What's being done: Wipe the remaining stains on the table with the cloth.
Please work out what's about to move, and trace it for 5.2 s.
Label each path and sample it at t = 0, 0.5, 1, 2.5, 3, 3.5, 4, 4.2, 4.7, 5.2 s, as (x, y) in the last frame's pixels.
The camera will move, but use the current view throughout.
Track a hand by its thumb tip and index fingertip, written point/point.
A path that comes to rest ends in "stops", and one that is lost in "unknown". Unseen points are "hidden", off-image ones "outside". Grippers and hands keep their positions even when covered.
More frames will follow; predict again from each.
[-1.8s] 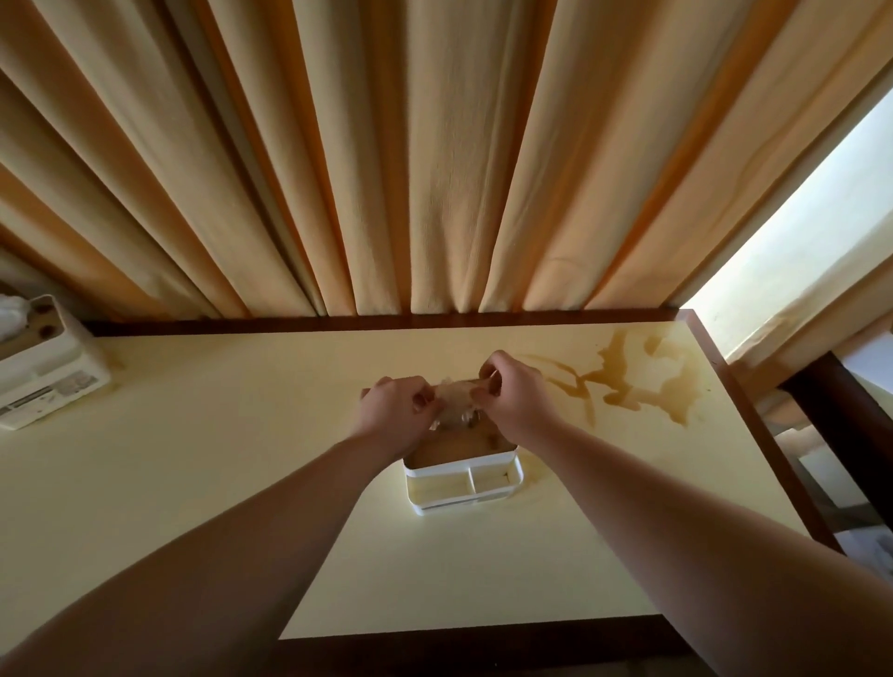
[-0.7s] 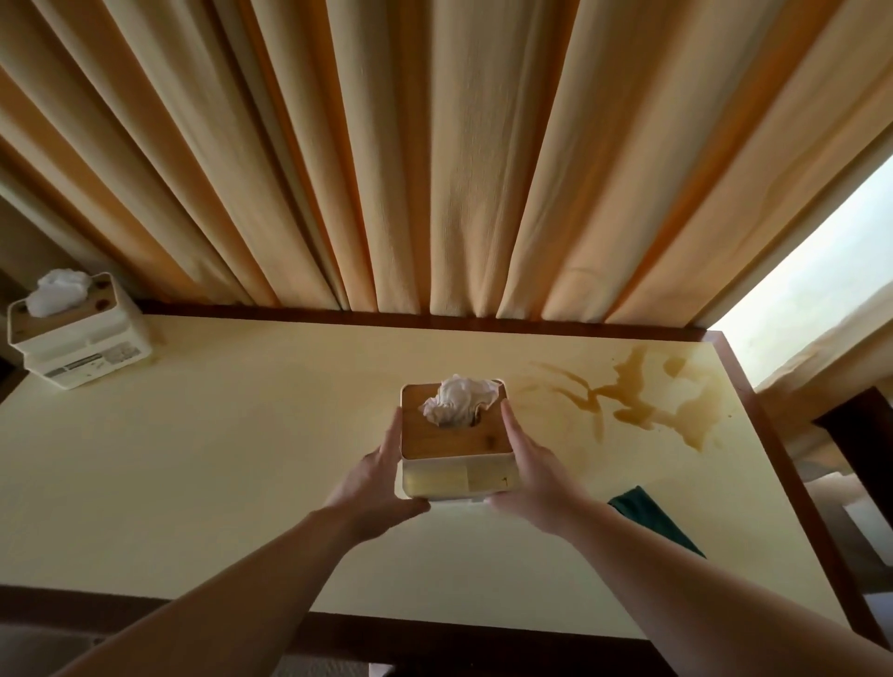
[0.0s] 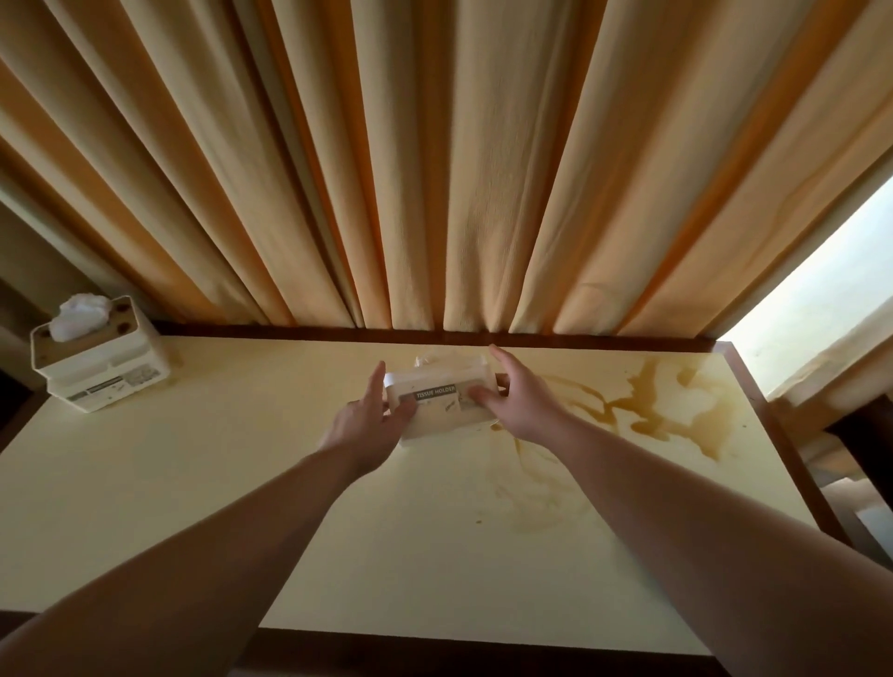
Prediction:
white tissue box with wooden lid: (440, 398) (431, 408) (447, 407) (431, 404) (425, 417) (418, 419) (424, 413) (424, 409) (434, 409) (434, 408)
dark green cloth: hidden hidden hidden (591, 476) (505, 404) (437, 384) (462, 383) (467, 391) (486, 372) (479, 400)
left hand: (410, 395)/(380, 360) (401, 383)/(374, 360) (441, 401)/(421, 358) (484, 413)/(488, 385) (438, 371)/(453, 354) (427, 407)/(437, 359) (428, 435)/(457, 347) (424, 440)/(456, 349) (428, 443)/(460, 348) (428, 446)/(463, 347)
right hand: (466, 387)/(492, 342) (458, 372)/(474, 339) (518, 391)/(540, 357) (608, 466)/(613, 429) (531, 393)/(544, 366) (443, 386)/(461, 362) (461, 386)/(487, 359) (457, 398)/(484, 370) (470, 376)/(487, 354) (465, 399)/(486, 380)

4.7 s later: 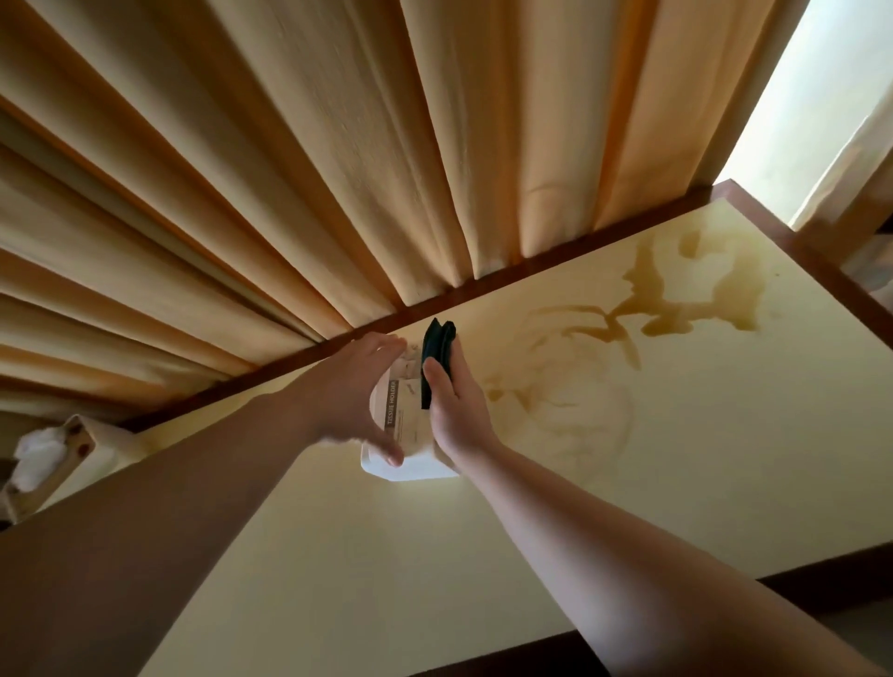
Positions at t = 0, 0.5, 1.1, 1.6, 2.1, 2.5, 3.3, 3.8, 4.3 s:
dark green cloth: (438, 359) (438, 398) (448, 443) (458, 401) (448, 374) (453, 434) (454, 445) (454, 370) (442, 438)
right hand: (432, 362)/(444, 327) (433, 394)/(452, 358) (448, 444)/(443, 404) (457, 404)/(446, 373) (443, 373)/(425, 351) (452, 438)/(440, 407) (452, 445)/(439, 415) (449, 367)/(431, 353) (440, 433)/(431, 398)

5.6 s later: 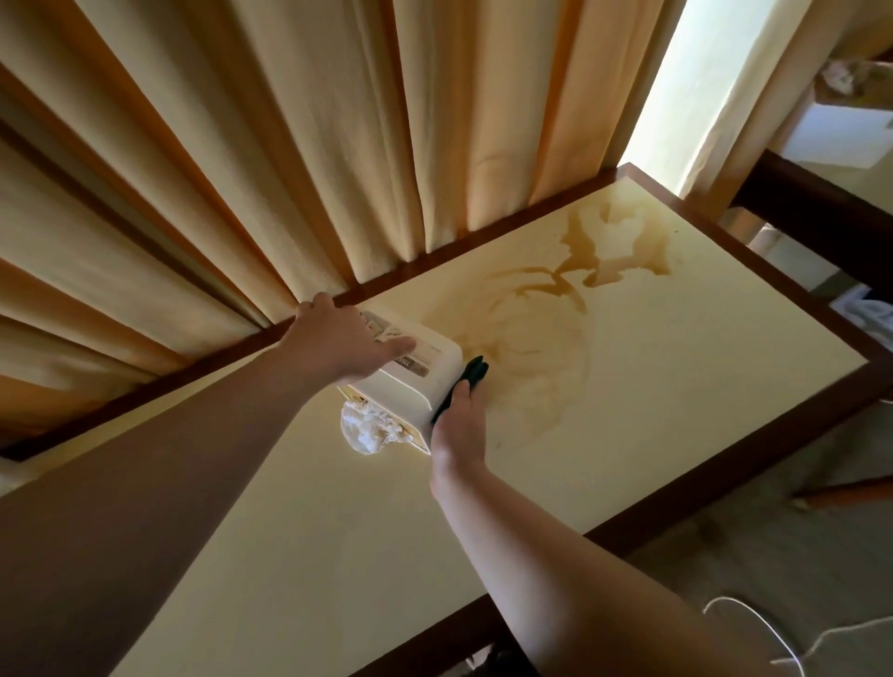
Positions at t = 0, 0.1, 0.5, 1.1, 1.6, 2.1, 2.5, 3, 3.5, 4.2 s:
dark green cloth: (465, 382) (465, 377) (467, 371) (453, 355) (463, 345) (465, 360) (454, 393) (457, 401) (433, 416) (452, 439)
left hand: (415, 339)/(340, 315) (415, 341)/(339, 319) (414, 343)/(341, 322) (416, 344)/(341, 331) (412, 341)/(344, 334) (419, 348)/(349, 332) (404, 357)/(373, 283) (421, 363)/(381, 301) (341, 371)/(339, 357) (446, 463)/(430, 458)
right hand: (463, 382)/(474, 361) (465, 376)/(474, 352) (461, 376)/(481, 353) (441, 374)/(470, 330) (449, 357)/(473, 318) (464, 361)/(476, 330) (461, 364)/(459, 346) (471, 362)/(470, 360) (429, 386)/(433, 375) (462, 411)/(449, 402)

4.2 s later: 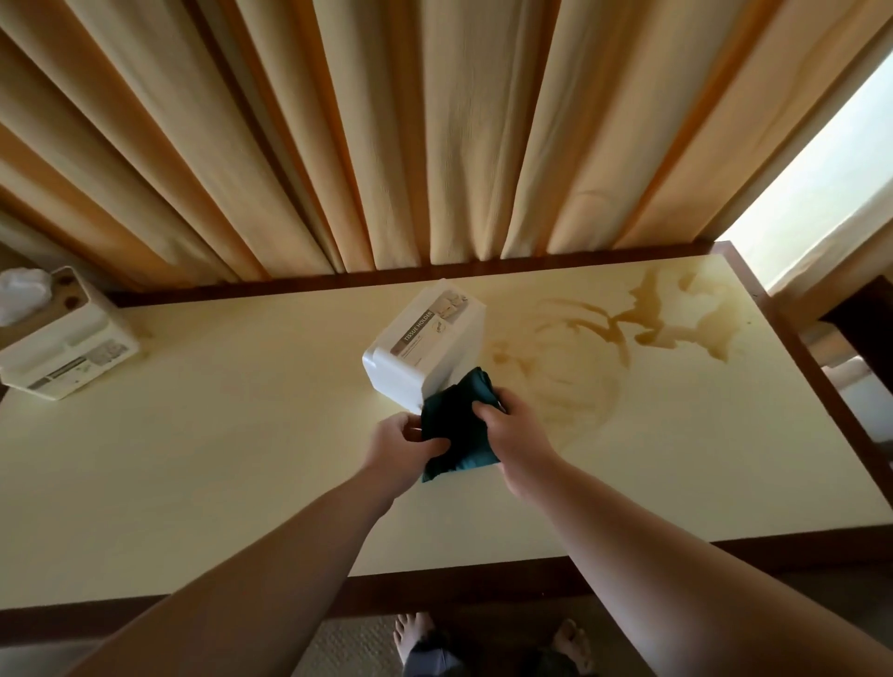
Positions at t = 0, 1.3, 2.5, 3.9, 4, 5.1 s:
white tissue box with wooden lid: (426, 345) (424, 346) (383, 327) stops
dark green cloth: (459, 426) (646, 400) (574, 436) (511, 400) (531, 415) (558, 397)
left hand: (446, 443)/(434, 434) (498, 408)/(461, 354) (496, 482)/(438, 386) (499, 478)/(436, 386) (499, 477)/(434, 385) (475, 491)/(425, 387)
right hand: (477, 405)/(469, 393) (656, 398)/(644, 367) (559, 456)/(546, 438) (480, 421)/(485, 376) (501, 431)/(505, 387) (533, 401)/(542, 365)

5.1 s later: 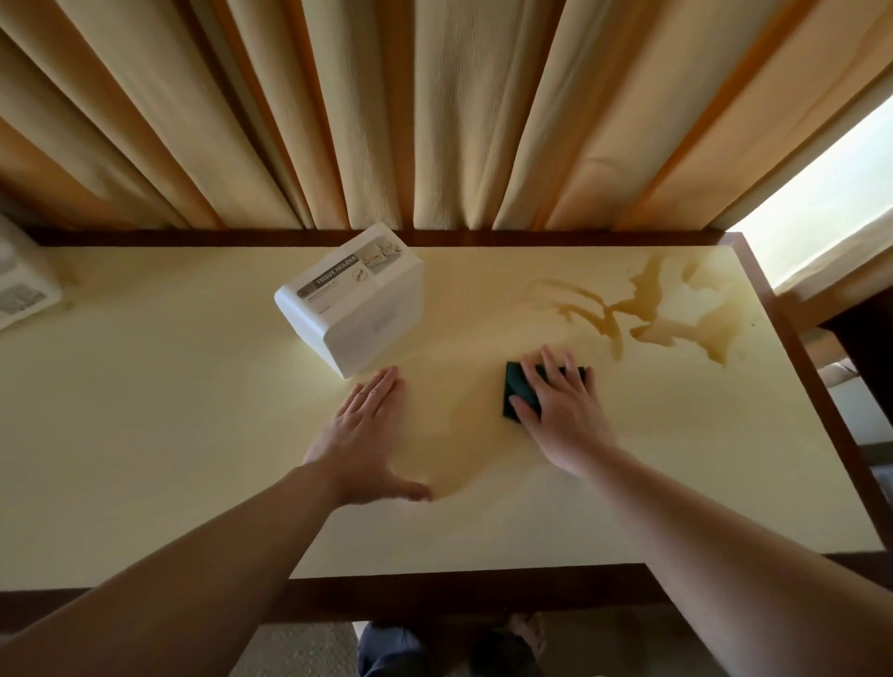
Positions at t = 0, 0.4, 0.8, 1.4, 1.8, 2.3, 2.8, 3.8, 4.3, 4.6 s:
dark green cloth: (543, 391) (447, 415) (549, 402) (518, 437) (561, 357) (638, 351) (560, 320) (614, 340) (568, 345) (650, 362)
left hand: (441, 492)/(395, 369) (433, 498)/(388, 368) (432, 496)/(385, 366) (433, 475)/(400, 381) (482, 388)/(467, 339) (515, 336)/(488, 302) (509, 337)/(488, 302) (507, 336)/(486, 299) (504, 325)/(486, 298) (510, 330)/(487, 302)
right hand: (515, 394)/(528, 353) (420, 427)/(426, 382) (521, 400)/(545, 364) (485, 440)/(508, 397) (532, 352)/(554, 322) (623, 344)/(648, 337) (532, 316)/(544, 288) (595, 336)/(608, 313) (544, 345)/(557, 316) (632, 353)/(652, 344)

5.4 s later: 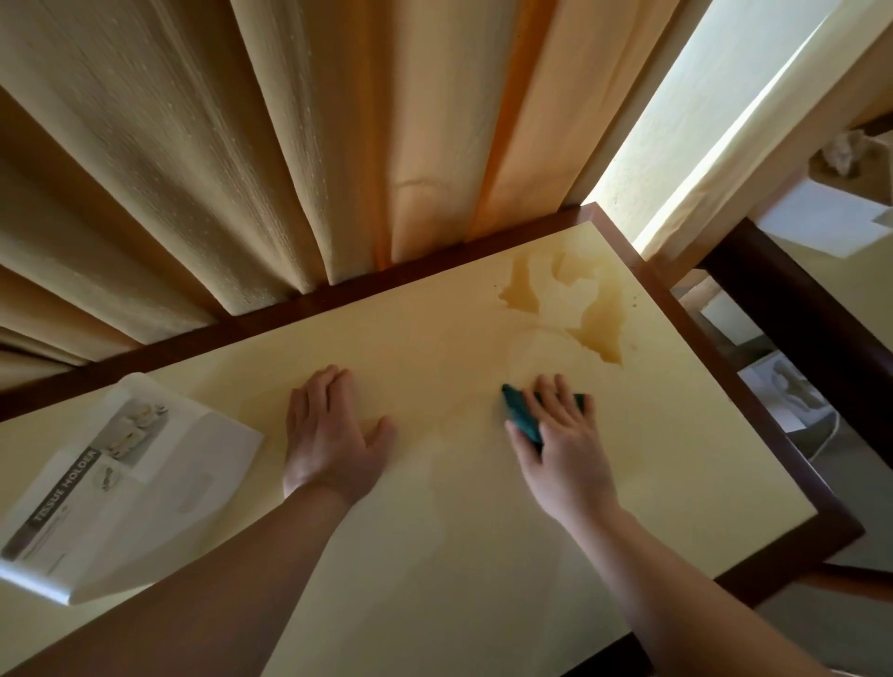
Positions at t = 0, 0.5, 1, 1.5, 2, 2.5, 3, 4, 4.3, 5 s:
dark green cloth: (540, 413) (460, 340) (589, 402) (590, 302) (635, 324) (566, 270) (612, 269) (563, 247) (484, 298) (468, 304)
left hand: (384, 417)/(344, 382) (380, 416)/(347, 380) (391, 399)/(357, 375) (460, 345)/(436, 302) (462, 345)/(435, 305) (462, 344)/(435, 305) (461, 345)/(434, 306) (463, 342)/(433, 299) (456, 344)/(420, 293) (430, 304)/(420, 289)
right hand: (514, 422)/(525, 390) (438, 348)/(442, 312) (565, 399)/(576, 372) (564, 297)/(580, 278) (616, 324)/(643, 309) (546, 271)/(550, 246) (598, 269)/(620, 258) (553, 246)/(556, 237) (470, 305)/(461, 273) (453, 307)/(449, 280)

